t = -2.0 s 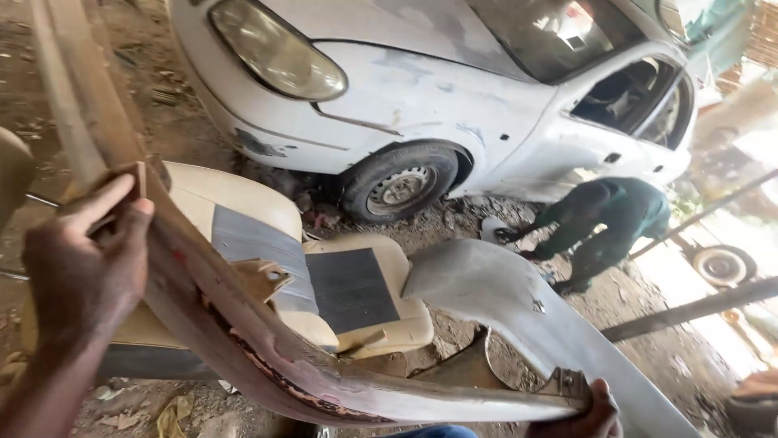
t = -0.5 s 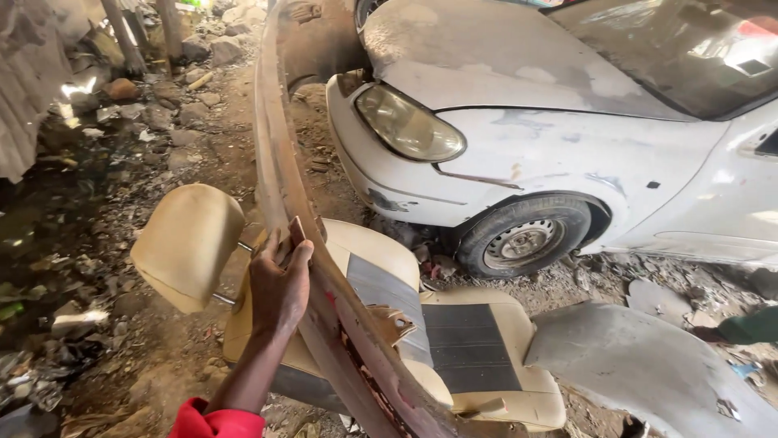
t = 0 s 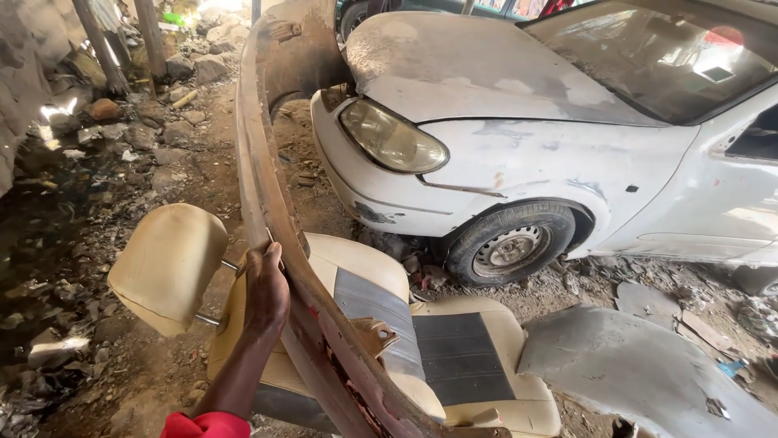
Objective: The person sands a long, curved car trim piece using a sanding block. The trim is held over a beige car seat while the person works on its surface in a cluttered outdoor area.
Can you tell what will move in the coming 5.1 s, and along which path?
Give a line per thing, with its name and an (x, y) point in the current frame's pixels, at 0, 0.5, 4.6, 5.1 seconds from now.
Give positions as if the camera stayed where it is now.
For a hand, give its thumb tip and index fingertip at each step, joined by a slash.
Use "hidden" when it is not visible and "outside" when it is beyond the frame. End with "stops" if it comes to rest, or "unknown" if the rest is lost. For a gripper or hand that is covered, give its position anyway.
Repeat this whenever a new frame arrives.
long curved car bumper trim: hidden (295, 276) hidden (389, 288)
small reddish-brown sanding block: (266, 241) (263, 245) (429, 297) (540, 410)
left hand: (274, 244)/(278, 249) (269, 247)/(279, 251) (442, 328)/(436, 277) (553, 430)/(543, 378)

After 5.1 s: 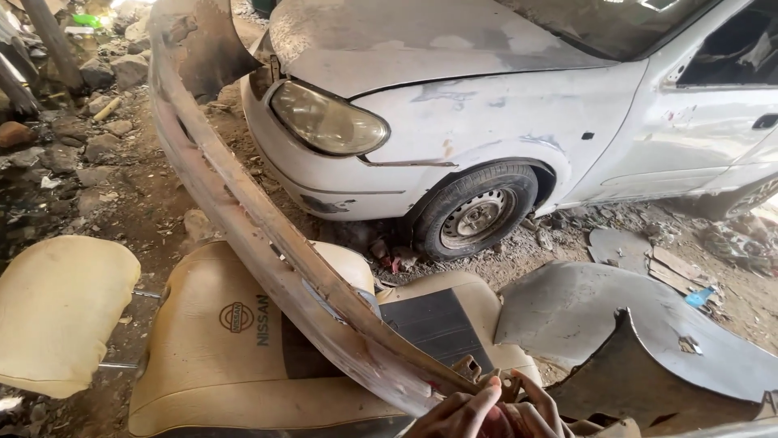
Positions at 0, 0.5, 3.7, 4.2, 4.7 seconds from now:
small reddish-brown sanding block: (498, 416) (491, 421) hidden hidden (479, 435)
left hand: outside/(493, 383) (406, 411)/(393, 326) (284, 255)/(255, 224) (349, 348)/(331, 295) (308, 286)/(284, 318)

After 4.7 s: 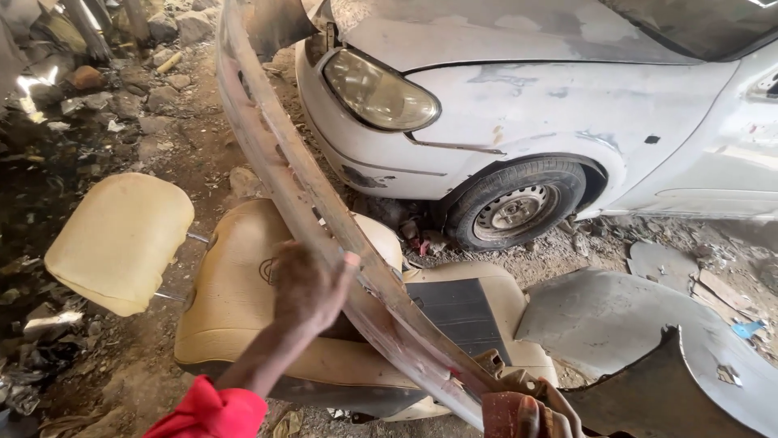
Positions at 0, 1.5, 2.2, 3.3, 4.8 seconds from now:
small reddish-brown sanding block: (504, 414) (506, 416) (351, 257) (388, 272) (376, 265)
left hand: (353, 248)/(326, 275) outside/(504, 388) (347, 272)/(346, 250) (404, 290)/(377, 262) (400, 281)/(368, 252)
right hand: (536, 392)/(507, 408) (514, 398)/(498, 404) (549, 399)/(505, 404) (525, 352)/(538, 361) unknown

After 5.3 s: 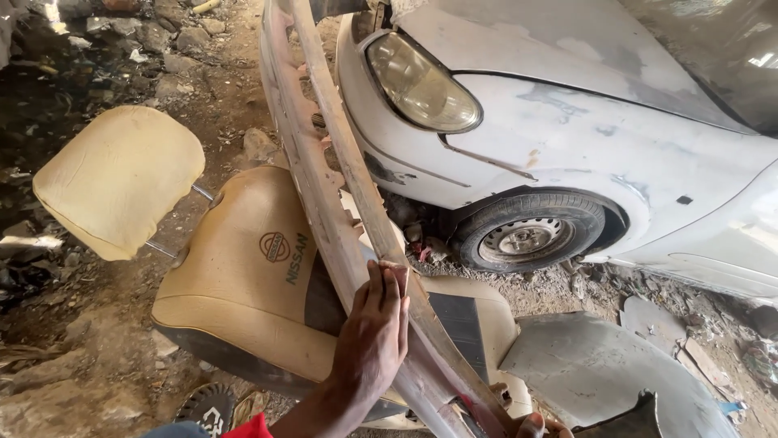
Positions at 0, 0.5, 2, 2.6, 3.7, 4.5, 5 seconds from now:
small reddish-brown sanding block: (394, 279) (402, 287) (395, 269) (398, 276) (384, 238) (372, 245) (375, 244)
left hand: (407, 301)/(391, 268) (411, 301)/(397, 269) (404, 276)/(392, 252) (408, 280)/(394, 249) (392, 243)/(376, 220) (391, 262)/(376, 240) (389, 259)/(375, 235)

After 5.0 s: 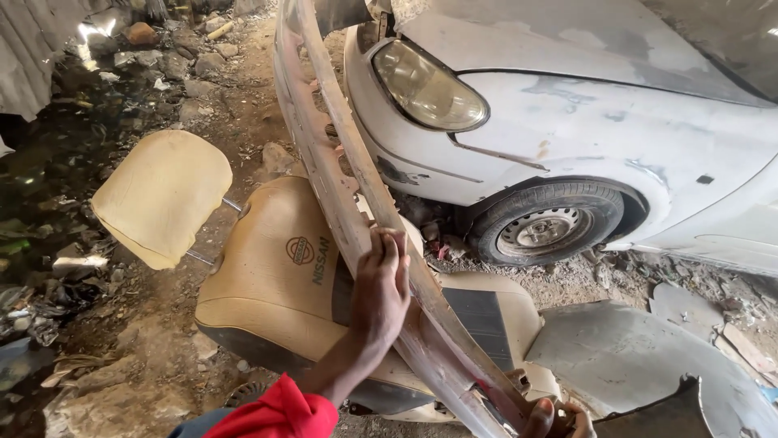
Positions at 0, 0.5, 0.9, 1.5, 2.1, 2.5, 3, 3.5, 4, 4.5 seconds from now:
small reddish-brown sanding block: (393, 242) (390, 242) (381, 212) (383, 213) (386, 229) (381, 209) (420, 293) (424, 295) (417, 283) (427, 295)
left hand: (406, 256)/(392, 234) (406, 261)/(394, 239) (392, 228)/(379, 207) (397, 234)/(386, 214) (401, 251)/(393, 231) (390, 218)/(376, 202) (436, 309)/(422, 282) (431, 308)/(414, 273) (436, 310)/(419, 276) (446, 313)/(423, 280)

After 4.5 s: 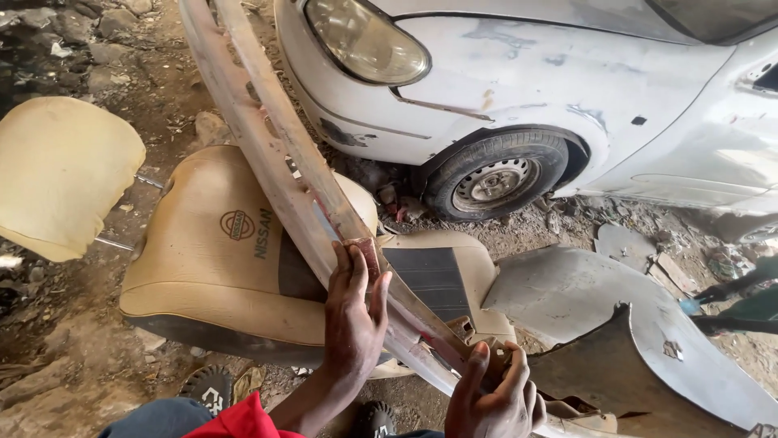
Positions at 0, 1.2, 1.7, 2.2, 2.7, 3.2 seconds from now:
long curved car bumper trim: (321, 207) (329, 234) (314, 205) (320, 215) (317, 216) (312, 214)
small reddish-brown sanding block: (363, 258) (318, 202) (318, 200) (320, 196) (316, 193) (305, 177)
left hand: (385, 274)/(358, 242) (330, 204)/(324, 200) (335, 202)/(325, 187) (334, 200)/(318, 181) (328, 196)/(316, 179) (317, 182)/(304, 166)

